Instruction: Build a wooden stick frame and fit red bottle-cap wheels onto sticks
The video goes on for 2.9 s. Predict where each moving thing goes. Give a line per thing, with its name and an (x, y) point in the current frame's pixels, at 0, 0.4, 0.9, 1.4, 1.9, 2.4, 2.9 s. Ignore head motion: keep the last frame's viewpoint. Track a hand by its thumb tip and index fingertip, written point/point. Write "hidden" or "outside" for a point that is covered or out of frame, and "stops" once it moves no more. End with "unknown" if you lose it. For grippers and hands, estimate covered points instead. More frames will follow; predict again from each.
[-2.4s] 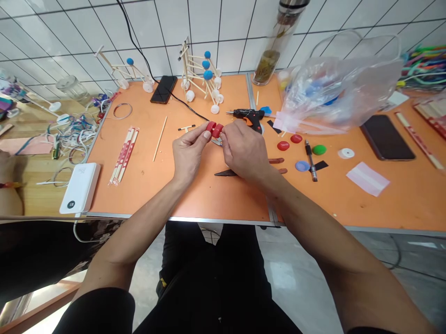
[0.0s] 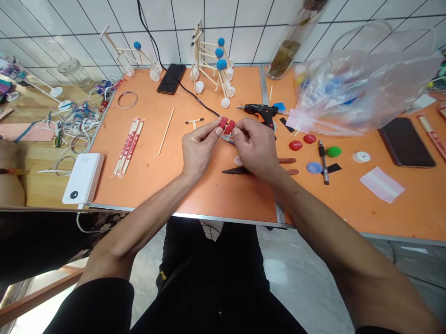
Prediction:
red bottle cap: (223, 123) (220, 121) (215, 119) (204, 116) (205, 117) (203, 118) (207, 117)
red bottle cap on a short stick: (229, 127) (227, 126) (229, 126) (220, 157) (219, 166) stops
small metal snips with purple handle: (228, 139) (228, 139) (228, 139) (228, 139) (231, 139) (233, 131) (224, 123)
left hand: (227, 127)/(223, 120) (223, 122)/(219, 119) (209, 118)/(211, 115) (198, 116)/(200, 108) (198, 116)/(200, 111) (197, 116)/(198, 116) (202, 116)/(202, 114)
right hand: (228, 128)/(235, 139) (230, 127)/(235, 137) (231, 129)/(237, 137) (229, 154)/(232, 163) (235, 142)/(233, 139) (235, 131)/(229, 137) (225, 127)/(216, 121)

